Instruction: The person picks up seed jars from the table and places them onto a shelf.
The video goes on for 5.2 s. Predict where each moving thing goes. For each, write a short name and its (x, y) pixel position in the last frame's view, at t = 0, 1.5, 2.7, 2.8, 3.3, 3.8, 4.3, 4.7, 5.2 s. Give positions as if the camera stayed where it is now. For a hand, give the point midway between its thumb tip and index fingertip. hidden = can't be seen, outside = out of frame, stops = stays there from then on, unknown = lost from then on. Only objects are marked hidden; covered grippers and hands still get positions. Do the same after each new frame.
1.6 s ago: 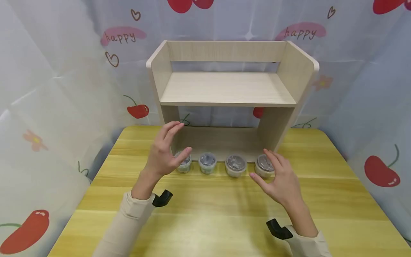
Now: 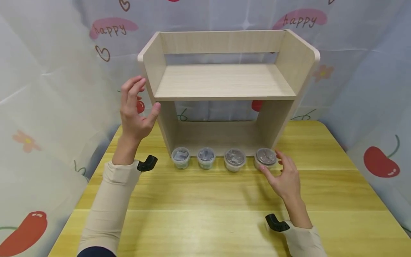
left hand: (153, 92) (144, 71) (146, 60) (145, 60) (146, 58) (147, 55) (148, 57) stops

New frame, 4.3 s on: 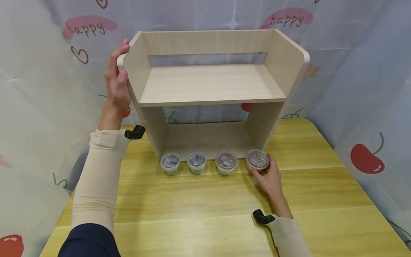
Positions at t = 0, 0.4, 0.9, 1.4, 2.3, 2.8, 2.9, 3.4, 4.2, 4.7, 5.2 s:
round seed jar with gray lid and yellow label: (258, 160) (258, 160) (257, 160) (257, 161) (260, 159) (262, 156) (262, 156) (265, 153) (268, 150) (270, 148) (273, 144)
right hand: (261, 161) (261, 161) (261, 161) (260, 162) (262, 160) (265, 157) (265, 156) (268, 154) (272, 150) (274, 147) (277, 144)

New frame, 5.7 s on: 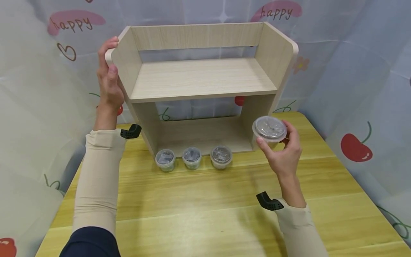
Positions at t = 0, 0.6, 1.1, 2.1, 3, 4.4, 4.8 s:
round seed jar with gray lid and yellow label: (269, 131) (275, 126) (277, 118) (275, 105) (271, 94) (264, 82) (261, 80)
right hand: (273, 130) (279, 124) (281, 116) (279, 101) (275, 89) (267, 76) (264, 75)

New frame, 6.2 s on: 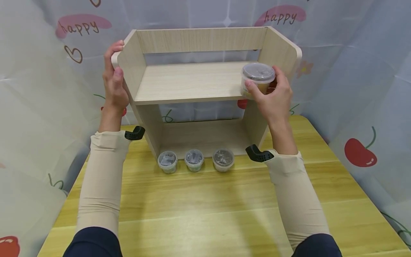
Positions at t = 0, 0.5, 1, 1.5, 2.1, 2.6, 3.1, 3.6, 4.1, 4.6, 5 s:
right hand: (261, 74) (259, 72) (257, 70) (256, 69) (255, 68) (260, 66) (270, 69) (274, 76) (275, 84) (275, 94) (271, 103)

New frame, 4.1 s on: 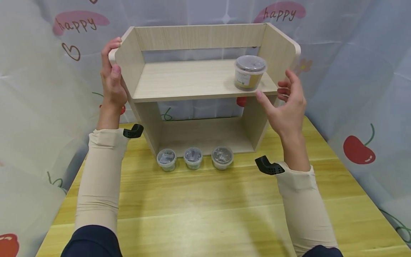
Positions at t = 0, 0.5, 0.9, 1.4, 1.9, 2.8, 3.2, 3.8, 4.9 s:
right hand: (273, 81) (273, 91) (270, 100) (268, 106) (266, 114) (265, 125) (264, 130) (263, 136) (252, 144)

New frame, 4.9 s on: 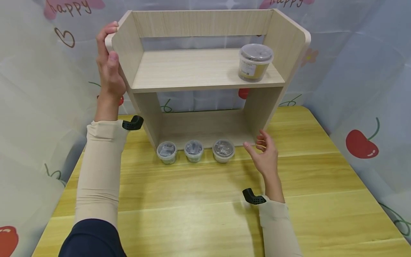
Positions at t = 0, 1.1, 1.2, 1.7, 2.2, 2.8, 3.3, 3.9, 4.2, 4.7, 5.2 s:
right hand: (254, 137) (243, 143) (242, 143) (237, 146) (233, 148) (228, 149) stops

